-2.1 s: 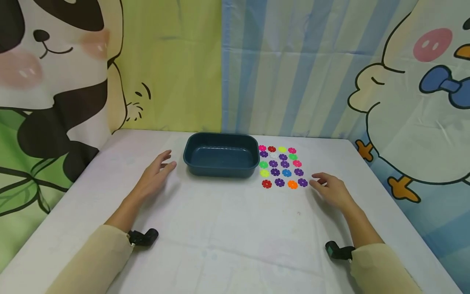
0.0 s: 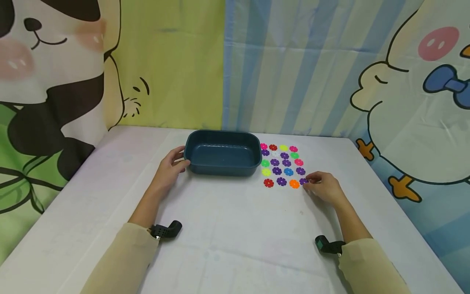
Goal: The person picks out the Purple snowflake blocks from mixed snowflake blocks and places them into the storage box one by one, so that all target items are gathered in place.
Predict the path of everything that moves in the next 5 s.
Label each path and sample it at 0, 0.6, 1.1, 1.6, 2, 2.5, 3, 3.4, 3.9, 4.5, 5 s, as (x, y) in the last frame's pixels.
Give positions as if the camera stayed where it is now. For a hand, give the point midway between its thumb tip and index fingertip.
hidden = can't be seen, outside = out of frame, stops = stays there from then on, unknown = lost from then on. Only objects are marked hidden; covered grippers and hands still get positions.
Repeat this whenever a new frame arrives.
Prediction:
purple snowflake block: (304, 181) (305, 182) (305, 180) (307, 180) (307, 178) (308, 174) (306, 169) (305, 167) (296, 161) (283, 152) (278, 147)
right hand: (305, 182) (307, 183) (307, 183) (306, 181) (306, 179) (308, 175) (307, 169) (305, 167) (296, 160) (283, 151) (278, 145)

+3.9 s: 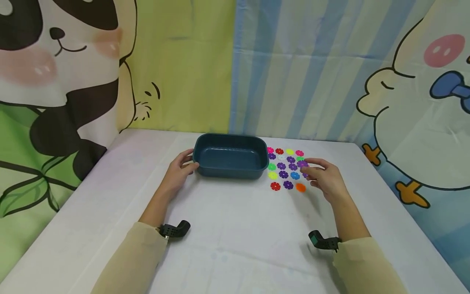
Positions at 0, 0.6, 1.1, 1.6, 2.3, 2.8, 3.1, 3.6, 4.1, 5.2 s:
purple snowflake block: (303, 164) (290, 155) (285, 150) (277, 145) (264, 140) (255, 139) (248, 138) (239, 138) (226, 139) (215, 150)
right hand: (302, 163) (290, 154) (285, 148) (278, 145) (264, 139) (254, 138) (248, 137) (238, 137) (225, 139) (213, 151)

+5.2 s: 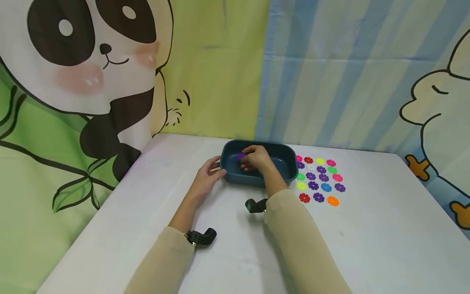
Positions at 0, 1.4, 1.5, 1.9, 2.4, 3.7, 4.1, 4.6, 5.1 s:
right hand: (239, 157) (240, 155) (239, 153) (241, 148) (248, 145) (276, 156) (286, 158) (301, 161) (317, 162)

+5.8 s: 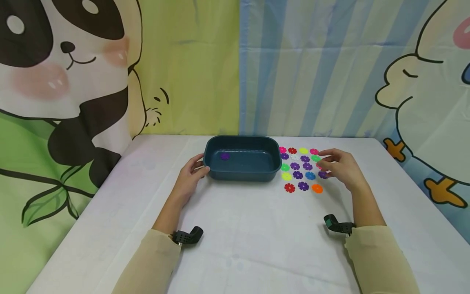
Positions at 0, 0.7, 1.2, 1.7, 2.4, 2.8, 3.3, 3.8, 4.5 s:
purple snowflake block: (323, 175) (322, 174) (323, 174) (322, 174) (322, 174) (324, 172) (326, 167) (328, 160) (322, 148)
right hand: (318, 157) (324, 170) (324, 175) (323, 174) (324, 174) (325, 172) (326, 166) (328, 159) (324, 147)

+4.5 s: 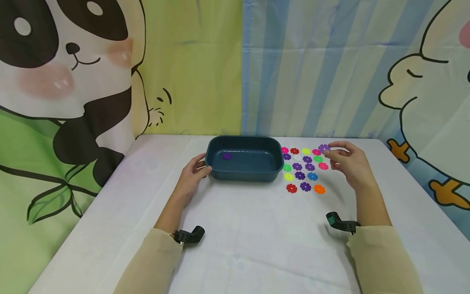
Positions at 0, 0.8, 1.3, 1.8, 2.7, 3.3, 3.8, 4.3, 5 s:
purple snowflake block: (324, 148) (306, 143) (291, 140) (271, 140) (245, 139) (238, 149) (236, 156) stops
right hand: (326, 147) (308, 142) (291, 140) (273, 139) (246, 137) (238, 148) (237, 156) stops

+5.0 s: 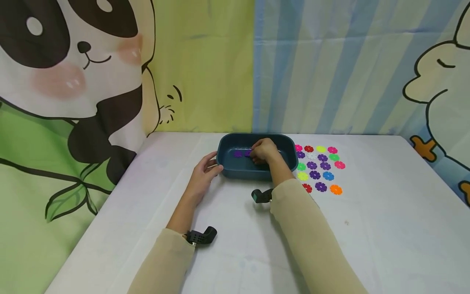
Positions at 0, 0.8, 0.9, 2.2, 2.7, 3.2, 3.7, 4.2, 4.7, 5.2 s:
right hand: (249, 153) (249, 148) (249, 146) (261, 140) (270, 140) (283, 141) (299, 139) (314, 140) (323, 143) (328, 151)

